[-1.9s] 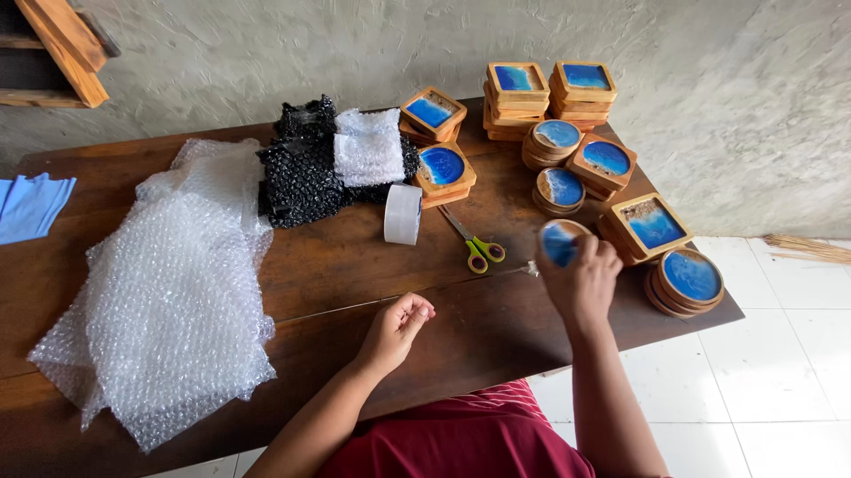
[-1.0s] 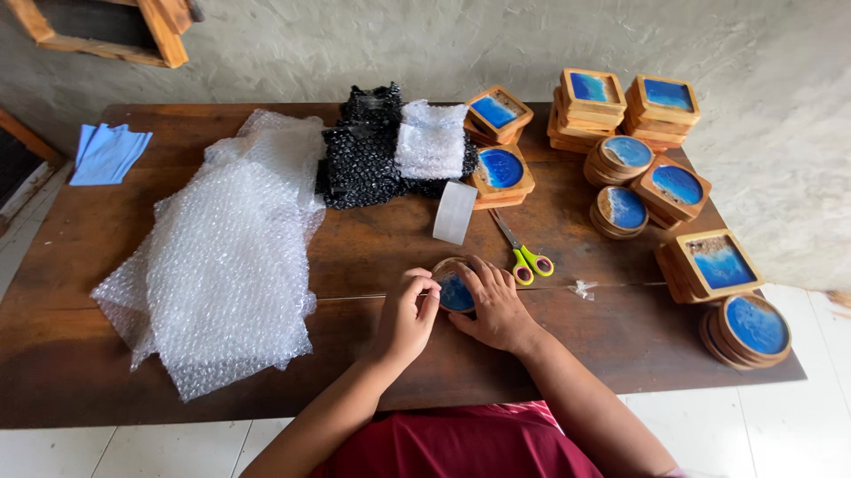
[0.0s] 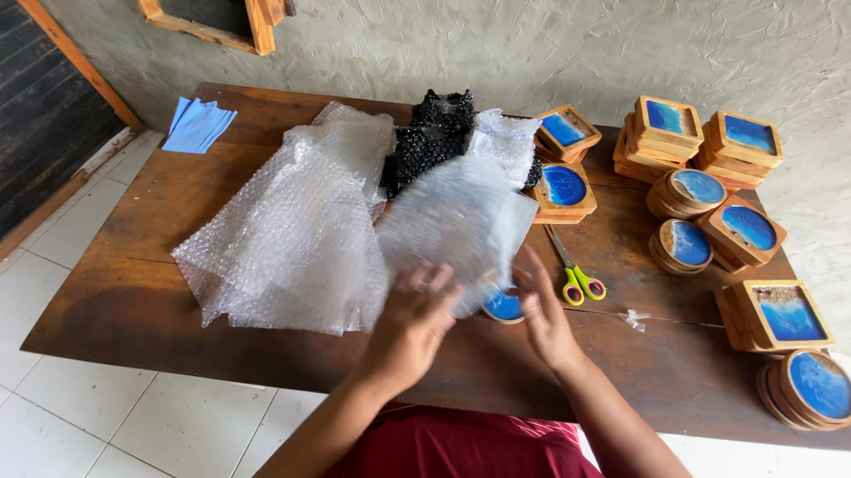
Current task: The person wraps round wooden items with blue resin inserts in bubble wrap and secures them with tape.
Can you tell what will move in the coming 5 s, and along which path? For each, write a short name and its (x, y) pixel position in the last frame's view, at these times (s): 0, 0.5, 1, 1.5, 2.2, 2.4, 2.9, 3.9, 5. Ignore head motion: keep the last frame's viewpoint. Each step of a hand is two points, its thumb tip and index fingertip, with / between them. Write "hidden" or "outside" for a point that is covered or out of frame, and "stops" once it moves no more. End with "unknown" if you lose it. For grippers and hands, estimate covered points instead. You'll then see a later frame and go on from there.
round wooden coaster with blue resin: (504, 300) (504, 300) (504, 300) (532, 307) (602, 312) (513, 332) (557, 354) (517, 325) (500, 306)
small clear bubble wrap sheet: (452, 232) (493, 302) (481, 297) (472, 297) (456, 276) (443, 279) (461, 310) (456, 311) (492, 323)
left hand: (439, 307)/(446, 274) (469, 369)/(479, 366) (480, 333)/(489, 296) (471, 324)/(460, 348) (405, 303)/(405, 276) (379, 312)/(395, 304) (378, 330)/(382, 310) (463, 368)/(471, 335) (465, 353)/(463, 317)
right hand: (508, 295)/(517, 245) (577, 313)/(578, 298) (545, 293)/(540, 315) (512, 323)/(529, 280) (591, 328)/(615, 291) (510, 362)/(516, 303) (537, 389)/(554, 324) (498, 352)/(517, 304) (482, 332)/(501, 280)

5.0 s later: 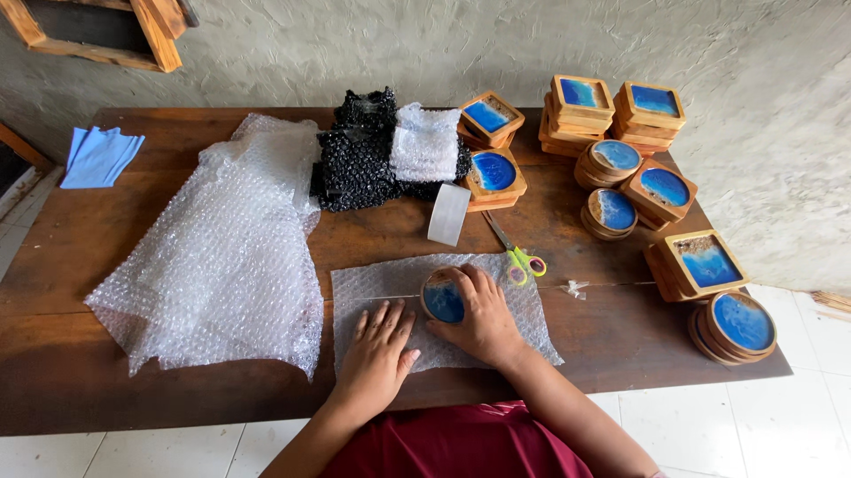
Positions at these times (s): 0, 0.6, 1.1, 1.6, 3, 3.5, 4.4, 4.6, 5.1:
small clear bubble wrap sheet: (439, 316) (438, 314) (437, 311) (430, 302) (404, 306) (407, 307) (415, 308) stops
left hand: (419, 349)/(413, 314) (419, 344)/(415, 309) (452, 327)/(441, 283) (452, 319)/(440, 277) (421, 308)/(411, 275) (417, 303)/(409, 273) (414, 330)/(432, 258) (413, 330)/(429, 256) (421, 330)/(415, 254)
right hand: (433, 326)/(443, 271) (421, 339)/(445, 273) (511, 300)/(538, 290) (501, 277)/(512, 286) (426, 339)/(438, 263) (457, 279)/(454, 256) (456, 283)/(458, 253) (455, 282)/(457, 255) (443, 289)/(445, 267)

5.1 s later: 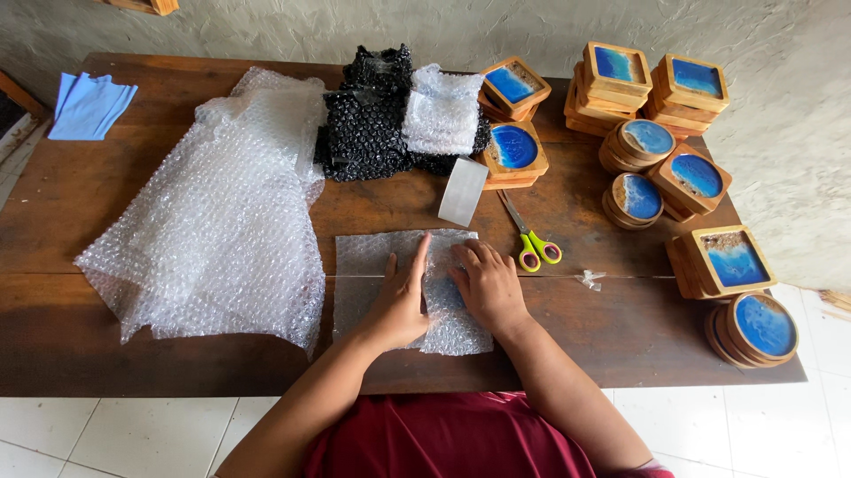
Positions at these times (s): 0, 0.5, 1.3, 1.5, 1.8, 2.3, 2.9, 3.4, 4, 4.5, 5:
small clear bubble wrap sheet: (423, 291) (416, 292) (415, 292) (411, 293) (408, 293) (445, 287) (455, 289) (451, 288) (442, 285) (442, 277) (445, 294)
left hand: (427, 316)/(425, 235) (418, 288)/(434, 248) (421, 280)/(420, 252) (379, 290)/(369, 275) (359, 301)/(328, 295) (447, 288)/(439, 291) (462, 309)/(456, 311) (459, 328)/(457, 316) (465, 331)/(468, 312) (448, 309)/(461, 282) (433, 291)/(431, 288)
right hand: (451, 273)/(455, 250) (433, 289)/(434, 253) (439, 284)/(432, 250) (432, 294)/(430, 253) (428, 300)/(429, 254) (438, 299)/(440, 254) (464, 271)/(470, 244) (474, 271)/(488, 273) (463, 263)/(471, 251) (457, 273)/(465, 236) (456, 294)/(456, 278)

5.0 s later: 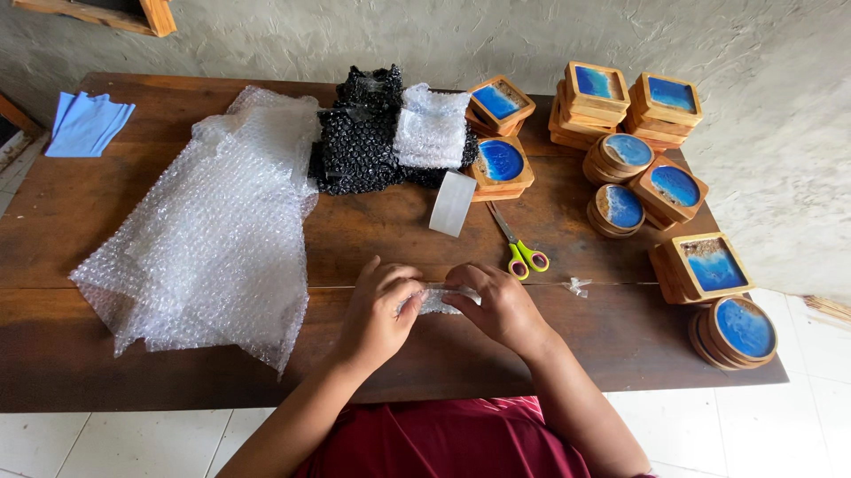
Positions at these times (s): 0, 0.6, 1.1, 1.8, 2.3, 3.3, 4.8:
roll of clear tape: (452, 203) (452, 203) (452, 203) (452, 203) (452, 203) (450, 217) (453, 221)
left hand: (424, 297)/(422, 293) (424, 303)/(420, 307) (423, 304)/(427, 302) (418, 329)/(411, 325) (410, 328)/(404, 332) (454, 234)/(447, 235) (444, 251)/(443, 247)
right hand: (447, 299)/(446, 283) (457, 307)/(453, 299) (460, 298)/(460, 295) (472, 318)/(461, 310) (492, 316)/(483, 317) (476, 194)/(467, 186) (485, 197)/(485, 203)

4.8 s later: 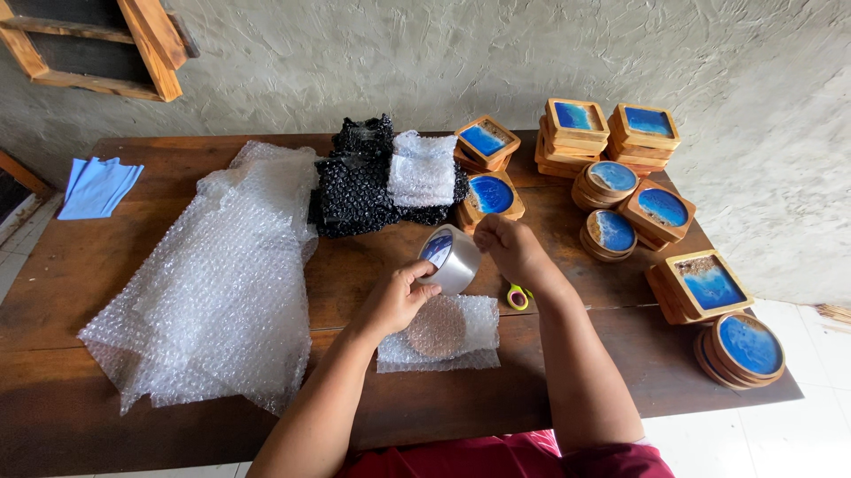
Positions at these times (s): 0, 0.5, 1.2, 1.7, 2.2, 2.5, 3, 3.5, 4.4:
green-handled scissors: (515, 289) (515, 289) (515, 289) (515, 289) (515, 289) (515, 289) (515, 279) (541, 268) (495, 241)
left hand: (442, 289)/(441, 285) (444, 290)/(439, 289) (459, 276)/(442, 279) (438, 239)/(428, 224) (448, 225)/(449, 221) (445, 222)/(445, 216) (445, 219)/(451, 221) (448, 223)/(454, 225) (450, 228)/(453, 226)
right hand: (479, 233)/(480, 239) (477, 229)/(478, 231) (457, 235)/(464, 234) (443, 224)/(449, 222) (449, 218)/(454, 222) (471, 210)/(475, 213) (516, 299)/(526, 281) (551, 297)/(547, 265) (518, 267)/(495, 223)

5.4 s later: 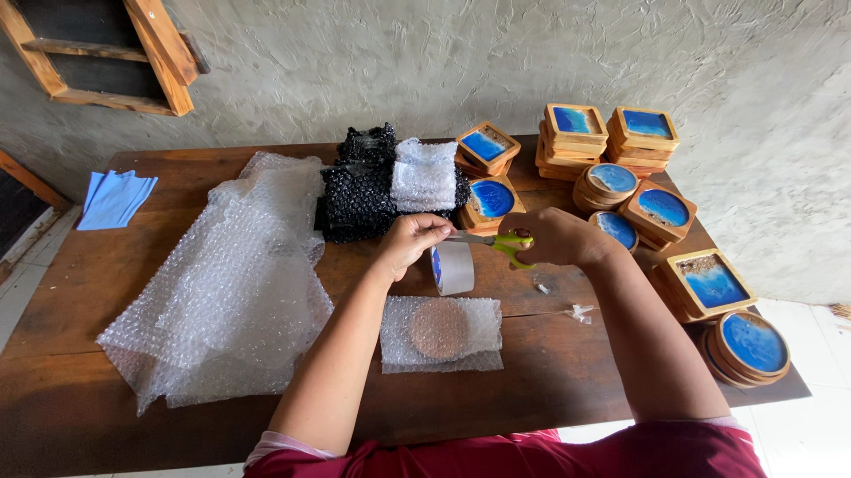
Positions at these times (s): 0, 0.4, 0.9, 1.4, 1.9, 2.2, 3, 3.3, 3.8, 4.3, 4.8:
small clear bubble wrap sheet: (441, 333) (441, 333) (441, 333) (441, 333) (441, 333) (441, 333) (441, 333) (441, 333) (440, 333) (437, 321) (441, 315)
green-handled scissors: (496, 242) (495, 241) (495, 239) (523, 253) (536, 281) (526, 280) (531, 285) stops
strip of clear tape: hidden hidden hidden (449, 221) (451, 217) (453, 232) (478, 258) (454, 302) (453, 298) (455, 316) (462, 360)
left hand: (449, 229)/(451, 227) (448, 228)/(451, 224) (448, 226)/(451, 220) (443, 219)/(446, 215) (441, 219)/(445, 213) (442, 232)/(443, 231) (436, 280)/(437, 258) (449, 354)/(445, 329) (441, 376)/(441, 353) (438, 352)/(444, 332) (441, 348)/(447, 326)
right hand: (519, 259)/(493, 230) (521, 255)/(497, 231) (512, 261)/(493, 226) (537, 280)/(533, 249) (549, 302)/(558, 289) (524, 273)/(526, 273) (502, 262)/(502, 266) (463, 304)/(453, 295) (461, 297)/(455, 287) (468, 320)/(460, 306) (475, 351)/(466, 333)

